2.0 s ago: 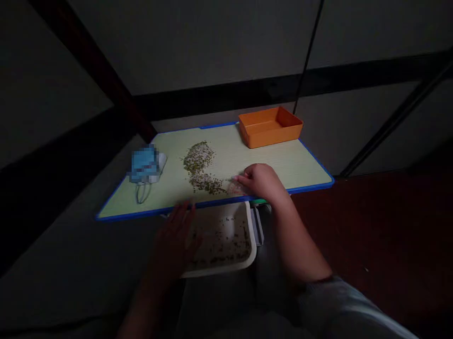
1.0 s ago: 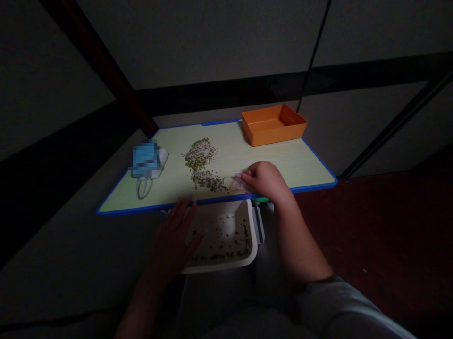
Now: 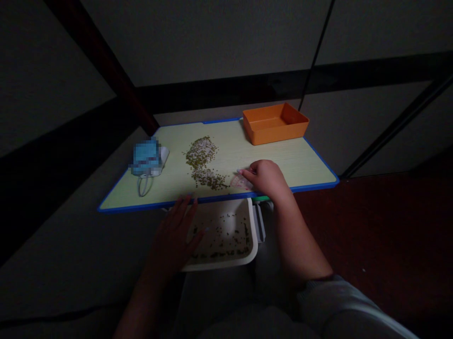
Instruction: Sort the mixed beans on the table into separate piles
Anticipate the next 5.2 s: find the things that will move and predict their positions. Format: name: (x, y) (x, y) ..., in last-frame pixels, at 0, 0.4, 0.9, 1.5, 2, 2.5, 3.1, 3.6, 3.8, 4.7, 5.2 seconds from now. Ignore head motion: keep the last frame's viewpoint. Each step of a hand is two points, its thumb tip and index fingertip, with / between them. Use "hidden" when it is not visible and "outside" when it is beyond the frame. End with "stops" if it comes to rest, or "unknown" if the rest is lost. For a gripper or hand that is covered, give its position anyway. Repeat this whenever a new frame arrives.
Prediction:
clear pink plastic scraper: (241, 180) (240, 181) (239, 180) (239, 181) (239, 182) (237, 183) (239, 180) (245, 172) (249, 168) (231, 180) (237, 182)
right hand: (240, 171)/(251, 181) (239, 173)/(251, 182) (238, 172)/(251, 182) (240, 174)/(252, 183) (238, 175)/(252, 184) (236, 175)/(249, 184) (239, 171)/(249, 181) (246, 162)/(255, 169) (251, 158)/(259, 164) (230, 172)/(241, 179) (235, 173)/(248, 181)

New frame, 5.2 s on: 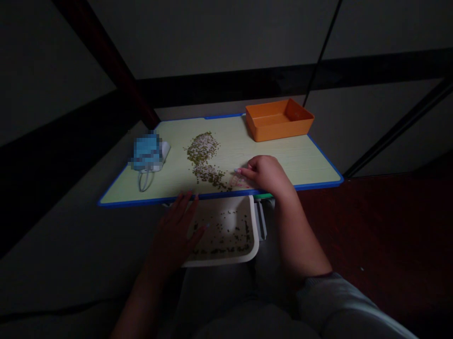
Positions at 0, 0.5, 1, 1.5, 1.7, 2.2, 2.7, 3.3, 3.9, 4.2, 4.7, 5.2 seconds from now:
clear pink plastic scraper: (239, 179) (241, 181) (237, 180) (245, 172) (244, 174) (239, 180) stops
right hand: (237, 170)/(250, 179) (240, 172)/(254, 181) (236, 170)/(250, 180) (246, 162)/(256, 173) (245, 165)/(256, 176) (238, 172)/(253, 180) stops

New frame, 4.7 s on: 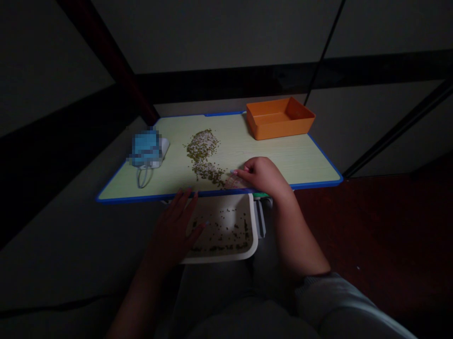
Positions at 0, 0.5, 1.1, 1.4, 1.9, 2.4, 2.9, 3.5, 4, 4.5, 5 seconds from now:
clear pink plastic scraper: (236, 179) (237, 179) (232, 182) (239, 177) (238, 177) (235, 180) (232, 181) (238, 175) (243, 173) (241, 173) (243, 170)
right hand: (233, 172)/(250, 181) (235, 172)/(252, 181) (231, 175)/(246, 183) (239, 168)/(253, 180) (237, 169)/(249, 179) (234, 172)/(249, 181) (231, 172)/(245, 181) (238, 168)/(252, 179) (245, 164)/(254, 173) (242, 164)/(252, 175) (246, 160)/(255, 168)

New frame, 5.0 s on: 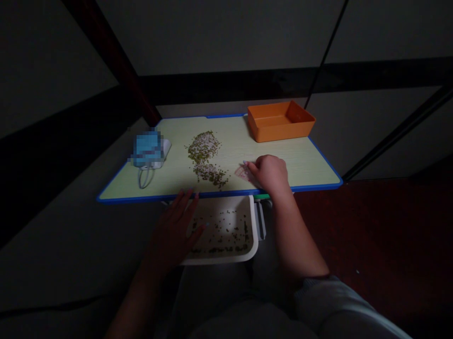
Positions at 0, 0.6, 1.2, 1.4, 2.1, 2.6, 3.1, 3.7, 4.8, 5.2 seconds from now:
clear pink plastic scraper: (244, 171) (235, 167) (231, 175) (233, 177) (241, 180) (242, 177) (241, 180) stops
right hand: (247, 162)/(256, 170) (236, 157)/(246, 162) (230, 166)/(242, 170) (233, 168)/(244, 173) (240, 171)/(253, 180) (243, 167)/(252, 177) (239, 172)/(253, 182) (241, 173)/(255, 182) (242, 170)/(253, 180) (238, 171)/(251, 181)

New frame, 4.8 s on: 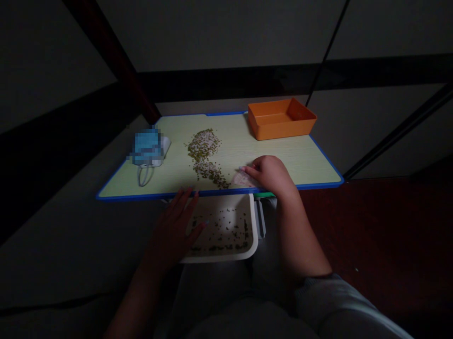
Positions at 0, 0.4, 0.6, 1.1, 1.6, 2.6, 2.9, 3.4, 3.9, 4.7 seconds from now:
clear pink plastic scraper: (242, 178) (239, 178) (240, 178) (238, 179) (238, 178) (235, 180) (236, 179) (230, 179) stops
right hand: (242, 168)/(254, 178) (238, 169)/(251, 179) (239, 170)/(253, 180) (237, 172)/(253, 181) (237, 171)/(250, 180) (233, 172)/(249, 182) (235, 171)/(249, 180) (228, 171)/(241, 180) stops

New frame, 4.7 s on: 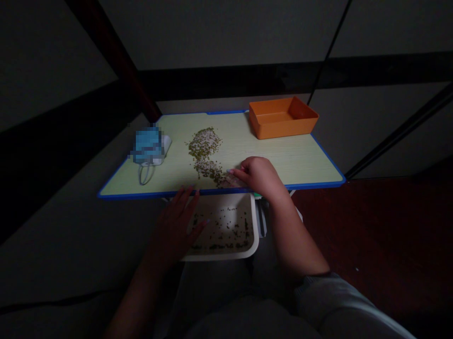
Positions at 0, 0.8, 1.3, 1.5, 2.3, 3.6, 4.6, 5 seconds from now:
clear pink plastic scraper: (232, 179) (233, 178) (229, 181) (229, 181) (225, 181) (270, 164) stops
right hand: (231, 171)/(244, 180) (230, 171)/(243, 180) (227, 172)/(240, 179) (228, 172)/(241, 180) (222, 174)/(235, 181) (273, 155)/(280, 165) stops

